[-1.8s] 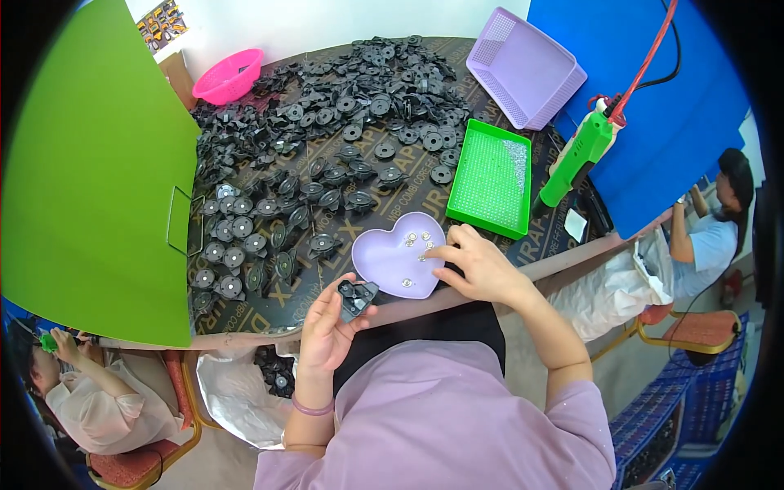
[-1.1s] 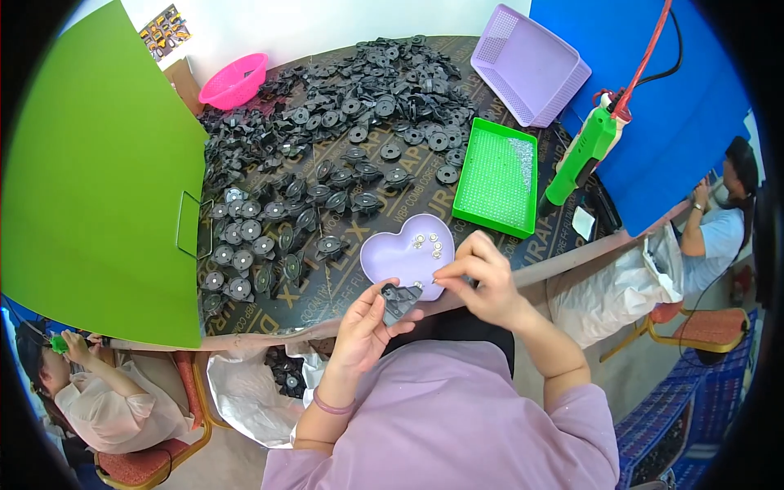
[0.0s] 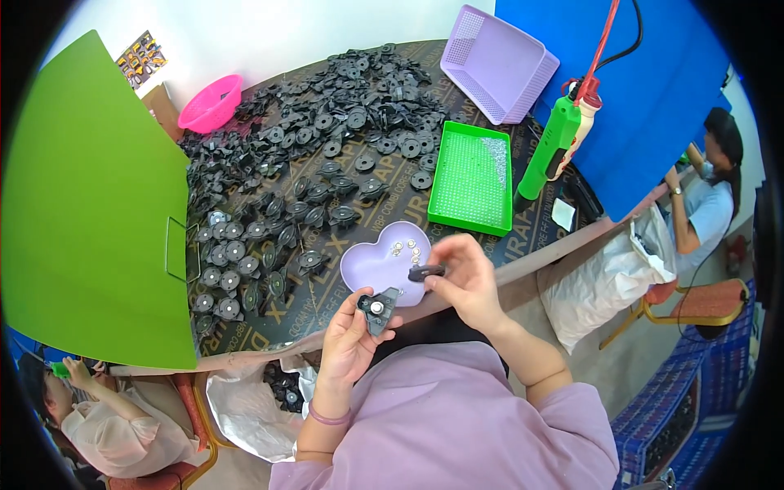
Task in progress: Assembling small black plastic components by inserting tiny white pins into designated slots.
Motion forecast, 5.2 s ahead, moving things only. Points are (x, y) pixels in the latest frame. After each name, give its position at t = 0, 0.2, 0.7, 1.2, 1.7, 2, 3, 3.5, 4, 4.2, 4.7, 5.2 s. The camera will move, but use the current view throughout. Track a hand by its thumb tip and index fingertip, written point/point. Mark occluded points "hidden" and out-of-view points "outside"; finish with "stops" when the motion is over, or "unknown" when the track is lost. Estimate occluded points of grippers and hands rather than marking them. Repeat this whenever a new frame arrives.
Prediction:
black plastic housing: (377, 310) (372, 308) (393, 321) (382, 322) (387, 322) (356, 320) (306, 294) stops
black plastic disc: (425, 272) (432, 299) (399, 315) (382, 315) (386, 315) (355, 317) (305, 293) stops
black plastic housing: hidden hidden hidden hidden hidden hidden hidden hidden hidden (350, 131) (345, 321) (355, 322)
left hand: (357, 310)/(368, 289) (352, 311)/(364, 287) (372, 313)/(392, 296) (363, 317)/(378, 297) (371, 319)/(379, 300) (331, 314)/(345, 295) (296, 323)/(291, 316) (283, 328)/(276, 322) (285, 330)/(278, 324) (282, 332)/(276, 327) (310, 315)/(345, 294) (340, 309)/(351, 296)
right hand: (433, 288)/(435, 258) (443, 303)/(442, 307) (393, 301)/(391, 296) (397, 339)/(386, 316) (401, 340)/(387, 317) (375, 327)/(359, 310) (380, 163)/(374, 162) (350, 140)/(343, 129) (362, 138)/(360, 131) (355, 147)/(353, 134) (373, 332)/(345, 301) (417, 319)/(403, 290)

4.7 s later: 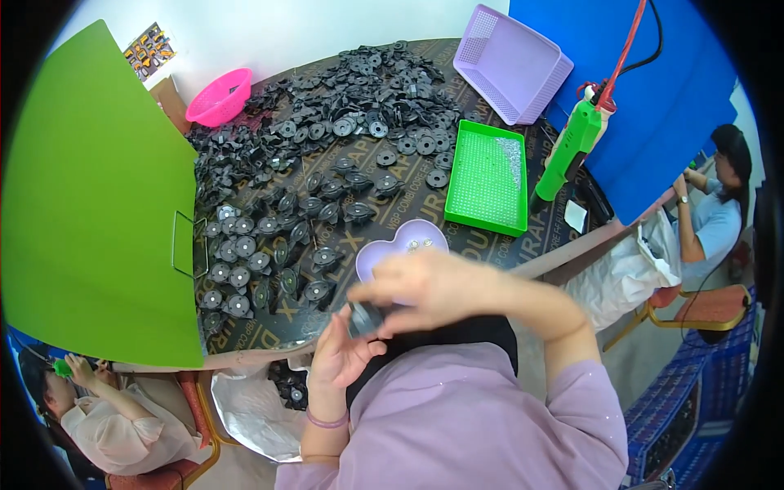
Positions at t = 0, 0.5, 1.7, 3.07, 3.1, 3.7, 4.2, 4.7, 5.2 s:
black plastic housing: (364, 318) (376, 318) (379, 305) (402, 309) (403, 308) (398, 309) (396, 306) (410, 306) (405, 320)
black plastic disc: hidden hidden hidden (440, 289) (440, 289) (487, 267) (485, 262) (465, 283) (408, 315)
left hand: (327, 312)/(362, 291) (357, 306)/(369, 293) (360, 309)/(372, 285) (389, 311)/(401, 284) (390, 311)/(402, 284) (378, 314)/(389, 289) (370, 312)/(381, 288) (391, 313)/(396, 287) (398, 322)/(400, 298)
right hand: (392, 330)/(365, 299) (433, 318)/(421, 288) (430, 280)/(425, 270) (410, 308)/(413, 300) (409, 307)/(413, 299) (475, 267)/(472, 241) (486, 256)/(493, 238) (464, 300)/(465, 270) (424, 336)/(413, 314)

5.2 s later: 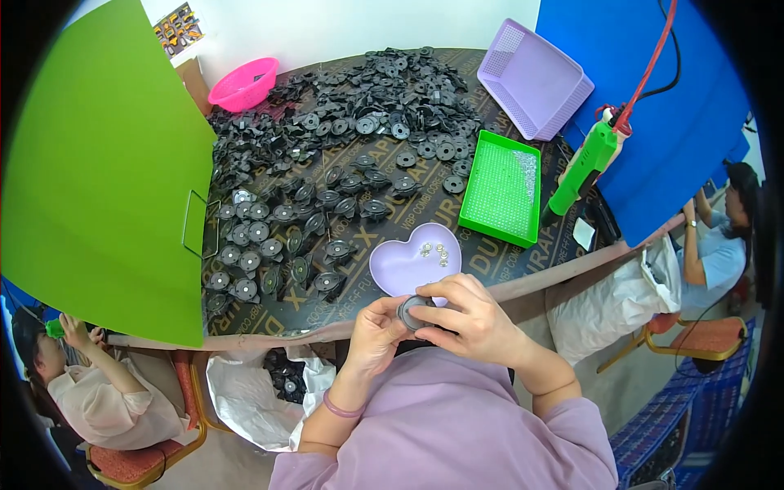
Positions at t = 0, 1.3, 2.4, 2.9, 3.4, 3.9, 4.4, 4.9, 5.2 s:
black plastic housing: (412, 316) (369, 230) stops
black plastic disc: (415, 311) (369, 228) stops
black plastic disc: (365, 125) (365, 125) (365, 125) (376, 170) (392, 232) (411, 312) hidden hidden hidden
left hand: (402, 320)/(406, 297) (383, 313)/(383, 301) (352, 319)/(352, 311) (358, 323)/(357, 315) (354, 323)/(353, 314) (394, 312)/(411, 290) (386, 327)/(392, 306) (339, 335)/(341, 316) (329, 331)/(330, 314)
right hand: (427, 335)/(419, 312) (379, 240)/(373, 232) (399, 134)/(407, 129) (380, 136)/(374, 117) (401, 139)/(404, 139) (425, 327)/(424, 317) (447, 166)/(447, 165) (309, 150)/(301, 143) (344, 127)/(349, 128)

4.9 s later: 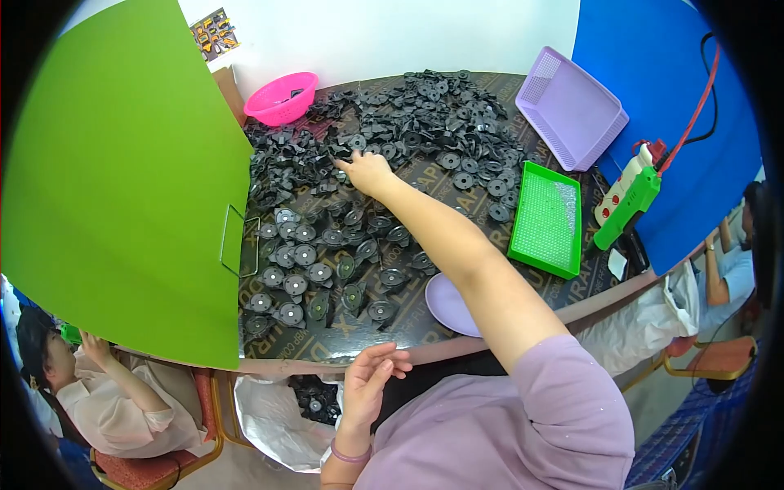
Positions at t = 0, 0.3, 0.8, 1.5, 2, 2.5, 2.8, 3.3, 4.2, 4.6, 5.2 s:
black plastic housing: hidden hidden (451, 335) (436, 325) (456, 340) (456, 339) (458, 342) (459, 345) (462, 352) (463, 353) (457, 345)
small silver pin: hidden hidden hidden hidden hidden (462, 338) (463, 340) (464, 347) (465, 360) (466, 360) (454, 343)
left hand: (389, 364)/(391, 345) (381, 361)/(382, 343) (438, 335)/(442, 305) (420, 327)/(430, 305) (437, 330)/(460, 315) (441, 330)/(462, 315) (441, 331)/(463, 316) (449, 342)/(457, 316) (461, 355)/(464, 324) (462, 355)/(464, 325) (441, 348)/(454, 316)
right hand: (352, 172)/(343, 163) (389, 150)/(394, 151) (469, 340)/(465, 325) (489, 341)/(486, 330) (477, 334)/(482, 331) (474, 343)/(474, 331) (476, 344)/(475, 333) (479, 345)/(480, 338) (479, 357)/(475, 345) (479, 358)/(475, 347) (507, 281)/(499, 255)

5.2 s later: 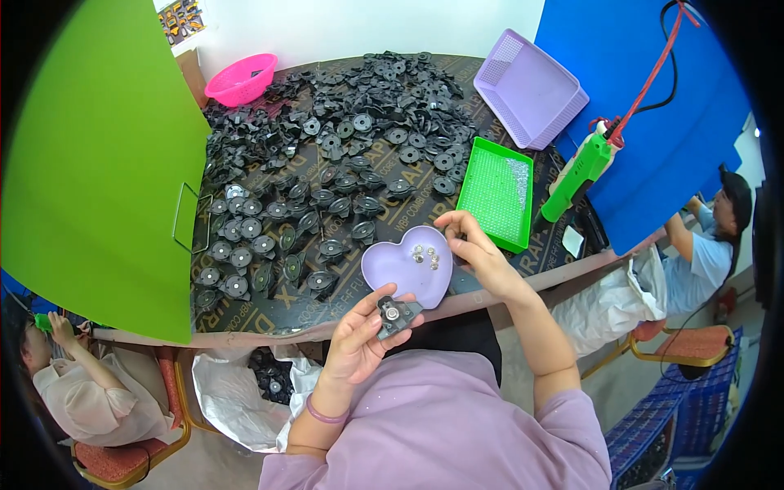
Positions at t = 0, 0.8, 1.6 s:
black plastic disc: (462, 239) (437, 273) (402, 325)
black plastic housing: (396, 315) (402, 315) (400, 332)
right hand: (448, 251)/(440, 224) (448, 278)/(445, 262) (426, 339)/(423, 328)

